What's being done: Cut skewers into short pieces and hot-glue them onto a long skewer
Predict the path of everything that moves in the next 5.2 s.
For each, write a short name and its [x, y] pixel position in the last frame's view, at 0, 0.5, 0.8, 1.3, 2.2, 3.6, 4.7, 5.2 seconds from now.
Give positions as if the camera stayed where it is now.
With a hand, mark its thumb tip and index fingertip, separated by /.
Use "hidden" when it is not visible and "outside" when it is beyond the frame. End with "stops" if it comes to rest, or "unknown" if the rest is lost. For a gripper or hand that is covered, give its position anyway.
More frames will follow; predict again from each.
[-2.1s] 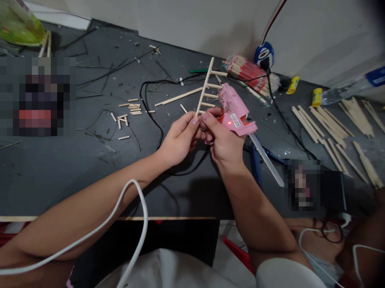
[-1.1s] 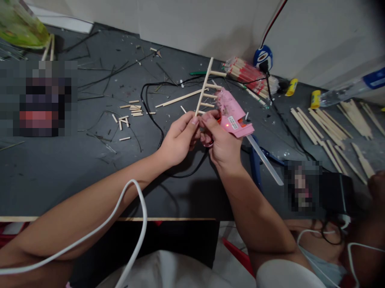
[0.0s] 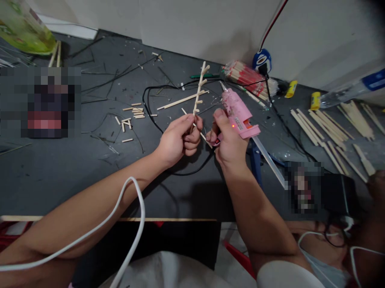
long wooden skewer with short rungs: [197, 98] [199, 98] [203, 98] [204, 98] [205, 99] [197, 99] [201, 103] [202, 103]
pink hot glue gun: [238, 112] [238, 114] [236, 115] [235, 115] [237, 114] [236, 114] [230, 117] [230, 117]
short wooden skewer piece: [197, 110] [203, 114] [205, 115] [204, 115] [205, 115] [200, 112] [199, 118] [199, 119]
left hand: [200, 113]/[199, 127] [200, 115]/[199, 132] [206, 117]/[199, 133] [207, 118]/[203, 133] [208, 118]/[204, 134] [200, 114]/[198, 131] [197, 107]/[190, 138] [194, 106]/[190, 138]
right hand: [217, 109]/[215, 119] [209, 117]/[212, 118] [208, 118]/[210, 114] [208, 116]/[206, 117] [208, 117]/[206, 116] [211, 114]/[213, 116] [204, 119]/[207, 128] [206, 118]/[207, 128]

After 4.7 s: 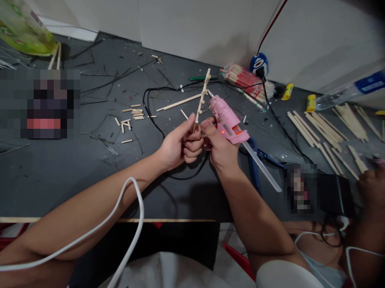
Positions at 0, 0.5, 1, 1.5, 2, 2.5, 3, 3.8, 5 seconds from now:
long wooden skewer with short rungs: [200, 106] [201, 105] [187, 98] [187, 95] [188, 95] [188, 95] [188, 97] [190, 98] [186, 97]
pink hot glue gun: [228, 119] [228, 119] [238, 122] [227, 130] [227, 131] [226, 131] [231, 130] [231, 129] hidden
short wooden skewer piece: [198, 120] [198, 120] [180, 111] hidden hidden hidden hidden hidden hidden
left hand: [196, 109]/[189, 139] [193, 108]/[189, 139] [172, 96]/[181, 130] [174, 94]/[180, 132] [173, 94]/[181, 132] [174, 95]/[180, 133] [178, 97]/[181, 132] [180, 98]/[182, 134] [175, 96]/[180, 130]
right hand: [203, 121]/[205, 129] [205, 120]/[206, 129] [210, 123]/[216, 129] [204, 131]/[217, 143] [204, 132]/[219, 144] [204, 133]/[220, 144] [206, 132]/[220, 142] [206, 133]/[215, 140] unknown

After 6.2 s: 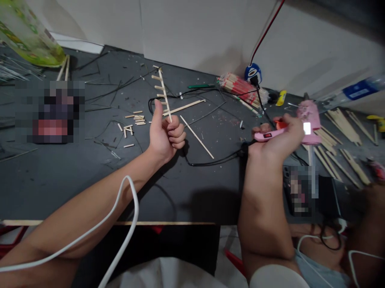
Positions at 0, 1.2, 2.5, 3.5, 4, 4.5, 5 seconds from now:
long wooden skewer with short rungs: [167, 102] [193, 114] [210, 122] [210, 123] [217, 121] [205, 127] [210, 124]
pink hot glue gun: [307, 122] [242, 116] [238, 119] [238, 120] [246, 119] [233, 122] [238, 121]
short wooden skewer piece: hidden [196, 119] [211, 121] [218, 121] [225, 119] [212, 126] [218, 122]
left hand: [157, 97]/[167, 130] [194, 129]/[198, 137] [189, 113]/[196, 124] [191, 111]/[186, 121] [150, 83]/[157, 106] [204, 122]/[199, 127] [185, 106]/[182, 119]
right hand: [283, 117]/[282, 122] [214, 121]/[224, 126] [207, 127]/[219, 133] [208, 128]/[219, 131] [215, 125]/[225, 129] [204, 131]/[213, 135] [208, 130]/[217, 133]

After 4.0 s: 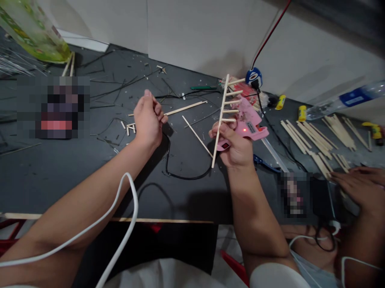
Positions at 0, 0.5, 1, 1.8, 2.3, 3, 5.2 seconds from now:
long wooden skewer with short rungs: [220, 122] [207, 127] [213, 125] [212, 125] [210, 123] [211, 117] [206, 113]
pink hot glue gun: [248, 121] [235, 123] [241, 122] [238, 122] [237, 120] [238, 121] [264, 133]
short wooden skewer piece: [228, 120] [215, 126] [221, 123] [220, 125] [208, 122] [218, 119] [207, 114]
left hand: [156, 82]/[161, 105] [208, 122]/[202, 127] [189, 106]/[185, 119] [194, 107]/[193, 119] [205, 123]/[204, 127] [215, 136]/[208, 140] [212, 133]/[208, 139]
right hand: [217, 126]/[228, 130] [207, 131]/[215, 135] [211, 130]/[219, 133] [211, 132]/[221, 134] [208, 126]/[220, 132] [211, 125]/[216, 127] [220, 124]/[238, 133]

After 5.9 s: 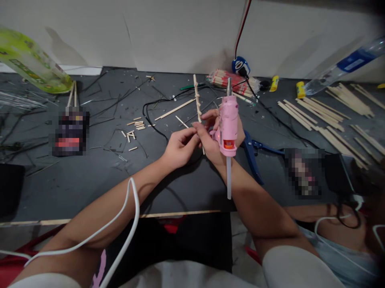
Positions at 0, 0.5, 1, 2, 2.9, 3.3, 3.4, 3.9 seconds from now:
long wooden skewer with short rungs: [199, 114] [199, 115] [198, 114] [198, 112] [197, 114] [200, 113] [198, 114] [183, 114]
pink hot glue gun: [229, 126] hidden hidden [236, 120] [236, 119] [239, 118] [237, 118] [245, 115]
short wooden skewer piece: [200, 119] hidden hidden [205, 117] [205, 117] [207, 115] [206, 116] [210, 114]
left hand: [205, 134]/[201, 144] [204, 134]/[205, 141] [204, 134]/[207, 138] [205, 133]/[204, 137] [206, 136]/[205, 139] [206, 133]/[202, 138] [206, 134]/[202, 138] [195, 123]/[190, 133]

